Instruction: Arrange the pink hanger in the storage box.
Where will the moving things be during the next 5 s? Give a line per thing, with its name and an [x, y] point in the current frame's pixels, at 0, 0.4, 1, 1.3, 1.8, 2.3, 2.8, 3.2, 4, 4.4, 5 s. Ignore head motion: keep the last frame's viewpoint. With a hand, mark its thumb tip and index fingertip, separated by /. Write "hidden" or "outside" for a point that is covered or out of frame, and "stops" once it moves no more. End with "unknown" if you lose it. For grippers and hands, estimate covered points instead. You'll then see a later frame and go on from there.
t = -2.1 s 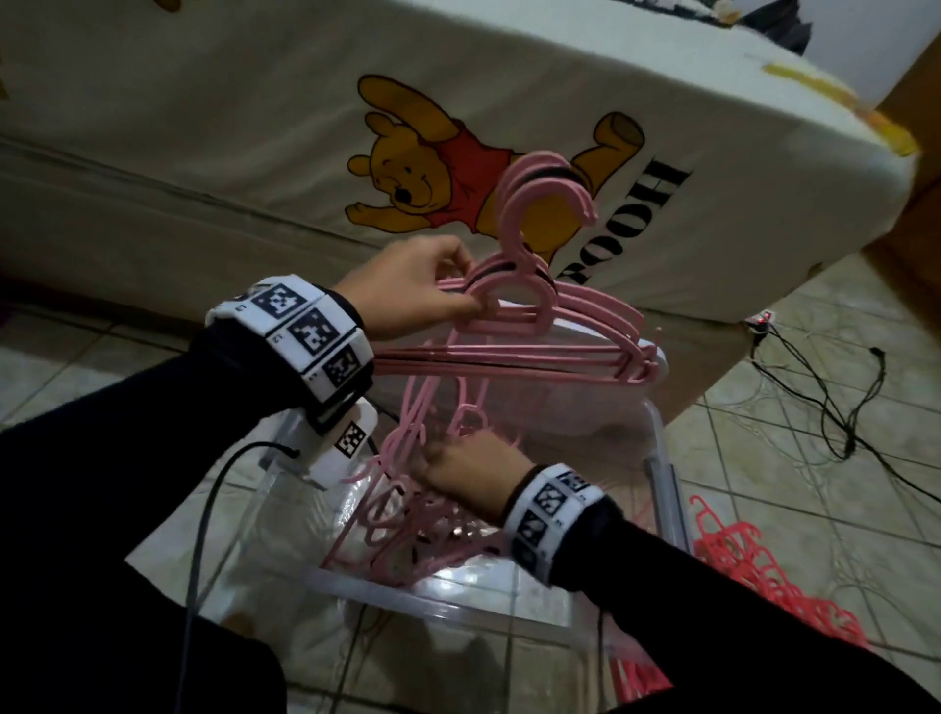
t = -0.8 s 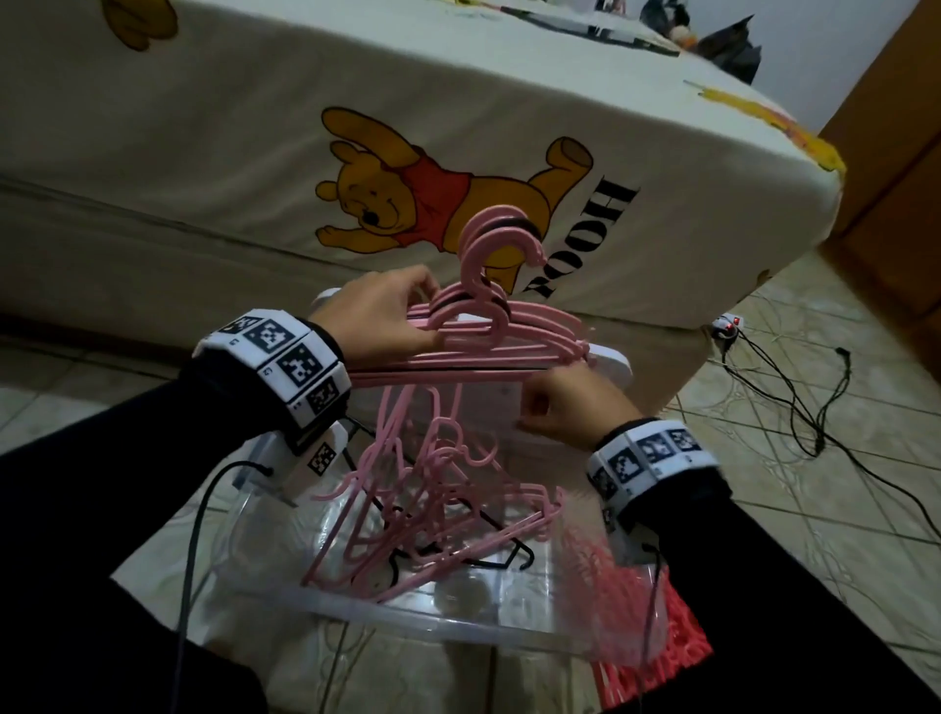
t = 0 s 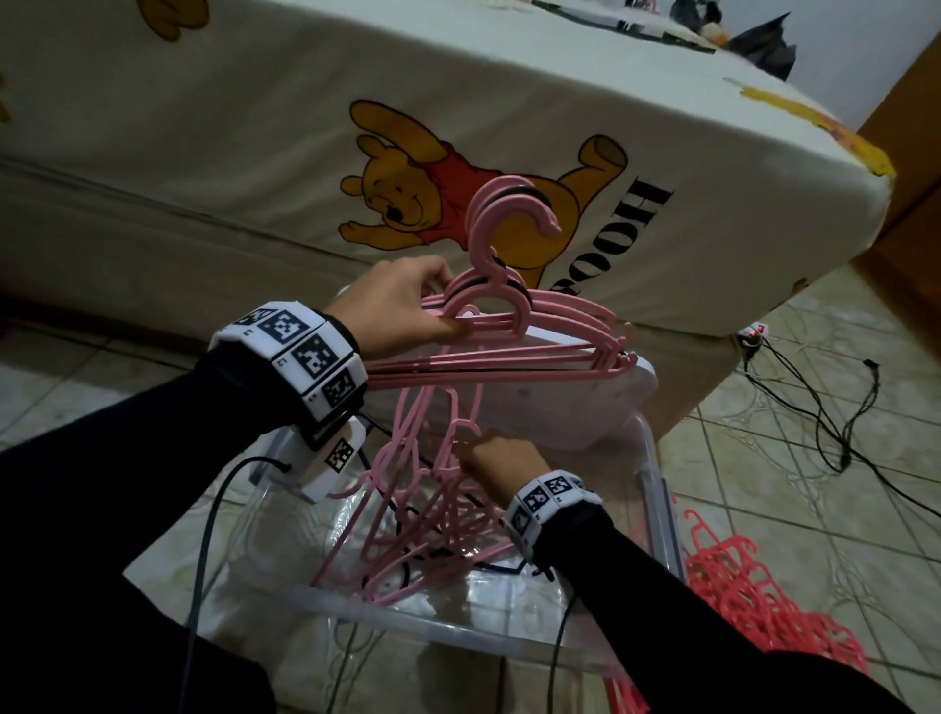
stack of pink hangers: [488, 324] [485, 341] [497, 381] [483, 340] [489, 317] [474, 282] [469, 274] [467, 283] [502, 339] [484, 327] [477, 321]
pink hanger: [448, 478] [489, 454] [512, 386] hidden hidden hidden hidden hidden hidden hidden hidden
pink hanger: hidden hidden hidden hidden [459, 455] [462, 453] [487, 468] [500, 441] [510, 340] hidden hidden
left hand: [481, 330]/[455, 306] [489, 340]/[449, 324] [488, 377]/[473, 350] [468, 342]/[456, 311] [470, 318]/[459, 291] [459, 288]/[442, 256] [453, 281]/[432, 251] [454, 289]/[433, 257] [499, 341]/[478, 310] [467, 342]/[458, 304] [458, 329]/[448, 293]
right hand: [478, 465]/[468, 457] [541, 376]/[525, 372] [579, 300]/[596, 285] [569, 427]/[574, 433] [467, 443]/[484, 416] [475, 443]/[479, 447] [515, 473]/[508, 460] [516, 432]/[515, 423] [545, 316]/[549, 319] [511, 446]/[514, 450] [421, 460]/[416, 450]

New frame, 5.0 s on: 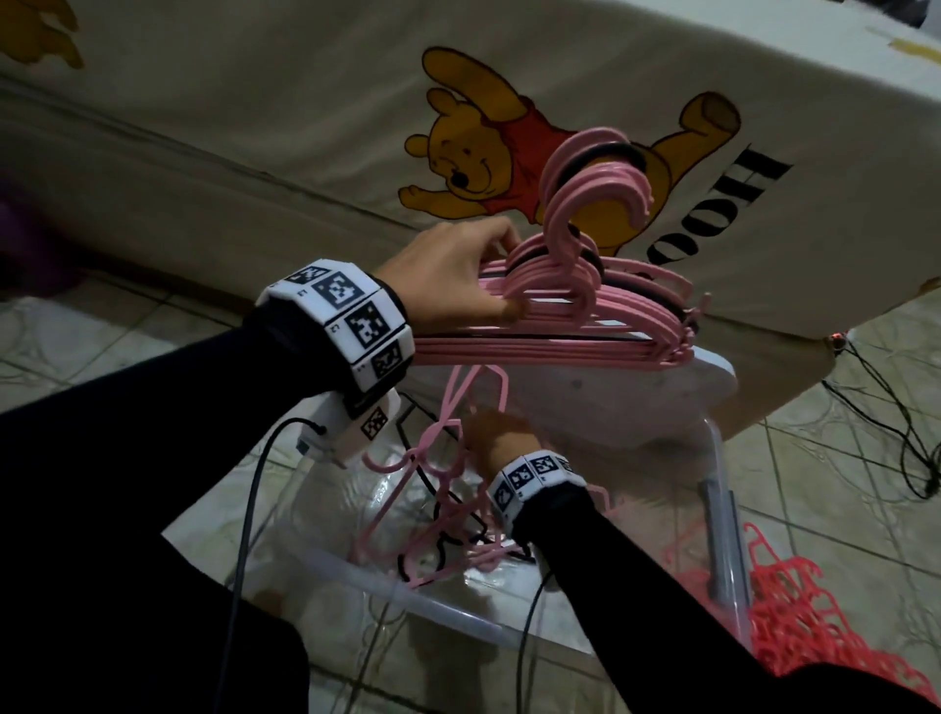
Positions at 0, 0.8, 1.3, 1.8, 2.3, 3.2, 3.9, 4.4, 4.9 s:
stack of pink hangers: [550, 303] [562, 308] [564, 300] [572, 331] [559, 331] [553, 334] [564, 325] [567, 343] [554, 335]
pink hanger: [441, 456] [482, 460] [555, 420] [593, 340] hidden hidden hidden hidden hidden
pink hanger: hidden hidden [510, 549] [510, 549] [510, 549] [488, 526] [564, 432] [614, 357] hidden
left hand: [528, 310]/[520, 270] [538, 316]/[532, 272] [556, 307]/[535, 266] [594, 293]/[537, 293] [539, 339]/[531, 300] [535, 336]/[527, 309] [570, 341]/[533, 300] [584, 330]/[541, 317] [538, 347]/[531, 302]
right hand: [467, 443]/[461, 432] [505, 449]/[495, 433] [588, 416]/[592, 409] [647, 353]/[665, 340] [618, 377]/[643, 369] [506, 468]/[504, 461] [573, 404]/[568, 387] [625, 335]/[628, 323] [590, 368]/[622, 383]

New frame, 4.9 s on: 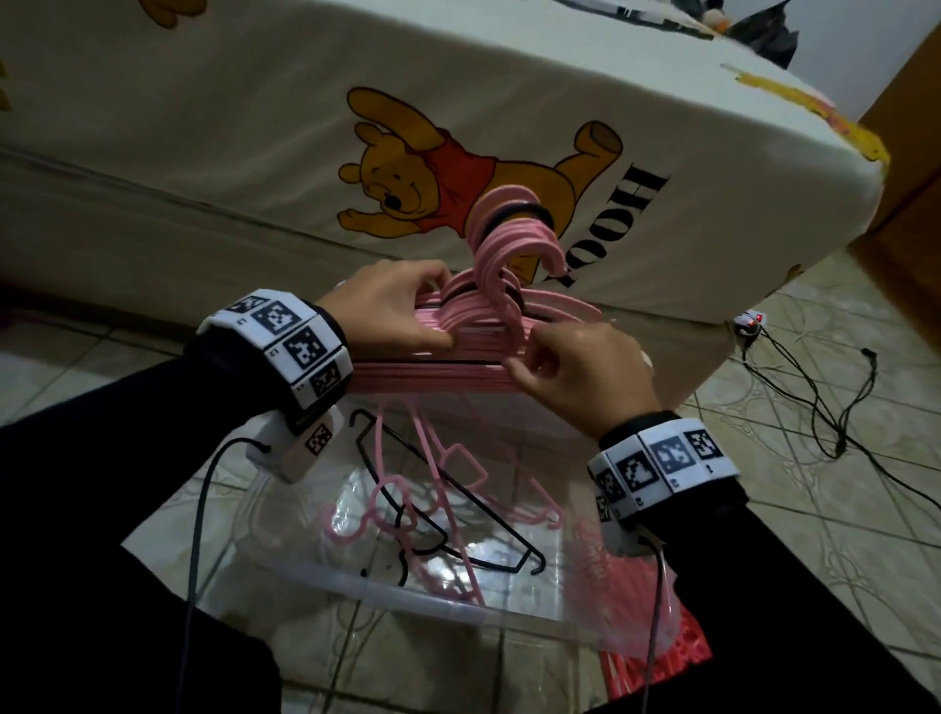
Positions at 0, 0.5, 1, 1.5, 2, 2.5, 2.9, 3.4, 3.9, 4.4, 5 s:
stack of pink hangers: [479, 333] [480, 325] [482, 319] [485, 298] [466, 284] [485, 303] [496, 325] [512, 345] [465, 323] [489, 319] [492, 319]
black hanger: [435, 515] [435, 515] [435, 515] [435, 515] [435, 515] [435, 515] [435, 515] [435, 515] [435, 515] [435, 515] [418, 481]
pink hanger: [412, 504] [406, 506] [397, 493] [412, 495] [493, 415] [515, 318] [505, 333] hidden hidden hidden hidden
left hand: [465, 344]/[458, 306] [467, 337]/[461, 306] [463, 330]/[461, 301] [472, 309]/[462, 278] [458, 289]/[441, 256] [495, 331]/[466, 284] [478, 341]/[477, 304] [447, 340]/[456, 307] [413, 313]/[402, 290] [465, 332]/[428, 292] [466, 331]/[433, 296]
right hand: [513, 359]/[541, 369] [409, 479]/[397, 475] [383, 490]/[379, 478] [388, 470]/[382, 463] [527, 388]/[520, 388] [556, 316]/[557, 308] [561, 354]/[576, 261] [583, 346]/[569, 335] [572, 420]/[625, 387] [443, 497]/[435, 492] [405, 521]/[409, 520]

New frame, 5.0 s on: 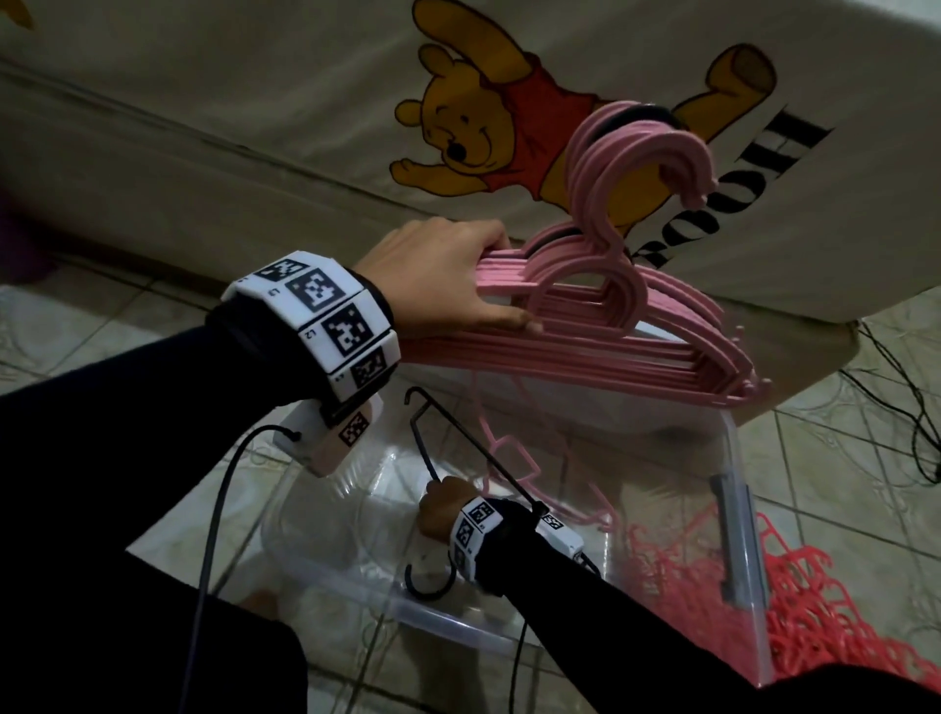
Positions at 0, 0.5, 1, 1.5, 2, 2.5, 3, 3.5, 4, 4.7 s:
stack of pink hangers: [579, 309] [609, 253] [594, 265] [595, 310] [585, 295] [597, 297] [590, 311] [614, 240] [587, 285] [604, 340]
black hanger: [468, 489] [519, 506] [693, 405] [726, 362] [656, 332] [642, 314] [622, 312] [692, 256] [678, 320] [744, 391]
pink hanger: [518, 456] [518, 456] [518, 456] [518, 456] [518, 456] [510, 453] [502, 458] [533, 463] [641, 363] [635, 360]
left hand: [550, 325]/[502, 273] [587, 278]/[524, 221] [590, 295]/[512, 226] [582, 355]/[534, 280] [512, 307]/[512, 262] [511, 300]/[524, 256] [509, 306]/[524, 266] [524, 259]/[525, 216] [511, 304]/[509, 269] [581, 380]/[533, 299]
right hand: [443, 515]/[447, 512] [493, 497]/[485, 501] [666, 356]/[686, 339] [674, 303]/[697, 295] [597, 453]/[598, 453] [476, 473]/[479, 465] [479, 465]/[480, 464] [532, 471]/[535, 471] [681, 354]/[685, 336] [685, 336]/[691, 319]

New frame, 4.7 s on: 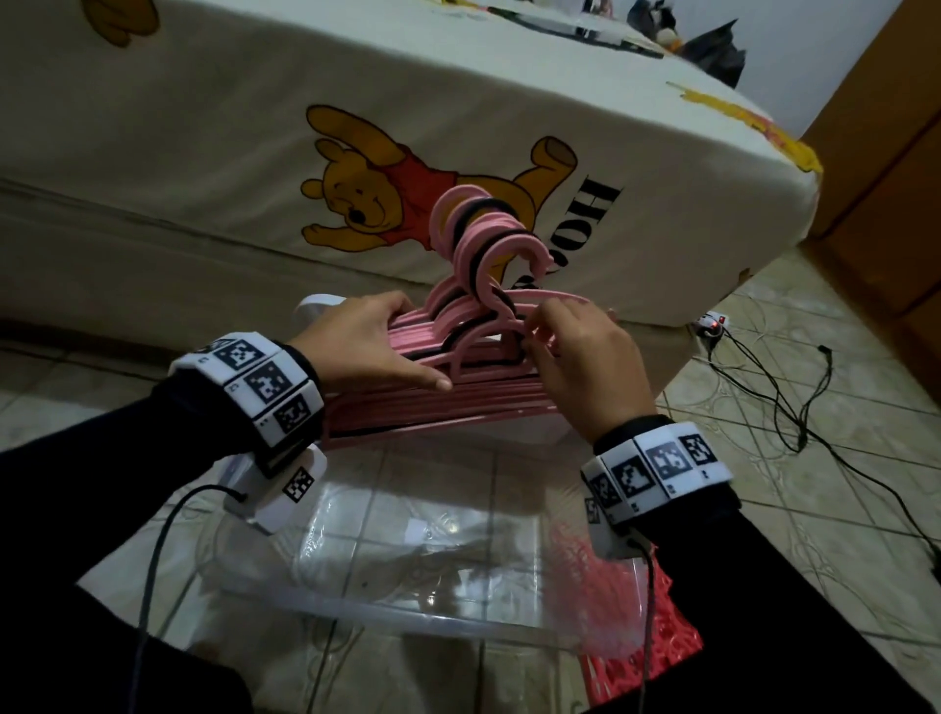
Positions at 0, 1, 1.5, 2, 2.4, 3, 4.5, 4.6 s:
stack of pink hangers: [473, 350] [456, 438] [451, 508] [440, 521] [442, 519] stops
left hand: [454, 380]/[420, 326] [392, 424]/[403, 410] [412, 475]/[419, 472] [407, 487]/[410, 483] [417, 496]/[416, 494] [395, 471]/[397, 471] [416, 460]/[419, 450] [431, 431]/[439, 422]
right hand: [531, 341]/[534, 328] [509, 440]/[510, 437] [490, 528]/[496, 530] [480, 540]/[486, 543] [499, 548]/[501, 540] [479, 534]/[486, 536] [480, 504]/[476, 490] [490, 481]/[490, 471]

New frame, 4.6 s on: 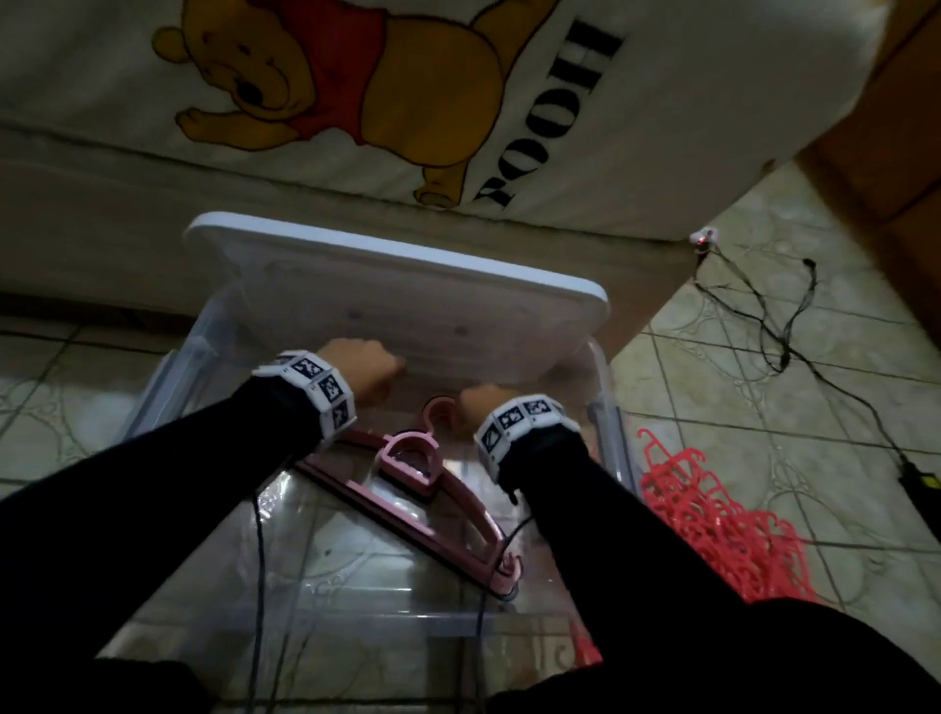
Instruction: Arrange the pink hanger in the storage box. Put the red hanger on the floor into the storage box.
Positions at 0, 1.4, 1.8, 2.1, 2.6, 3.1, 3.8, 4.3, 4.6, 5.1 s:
pile of red hangers: [706, 537] [697, 618] [688, 623] [691, 616] [686, 599] [694, 592] [699, 592] stops
left hand: [387, 383]/[396, 371] [669, 535]/[641, 503] [664, 583]/[618, 491] [696, 588]/[631, 480] [656, 613]/[628, 502] [702, 604]/[624, 564] [704, 621]/[636, 568] [717, 620]/[661, 572] [697, 622]/[655, 576] [709, 631]/[674, 593]
right hand: [459, 436]/[459, 424] [752, 660]/[846, 650] [746, 647]/[843, 659] [742, 651]/[837, 660] [718, 641]/[806, 630] [719, 631]/[812, 632] [723, 636]/[784, 632] [739, 634]/[794, 628] [727, 640]/[784, 634] [731, 649]/[780, 627]

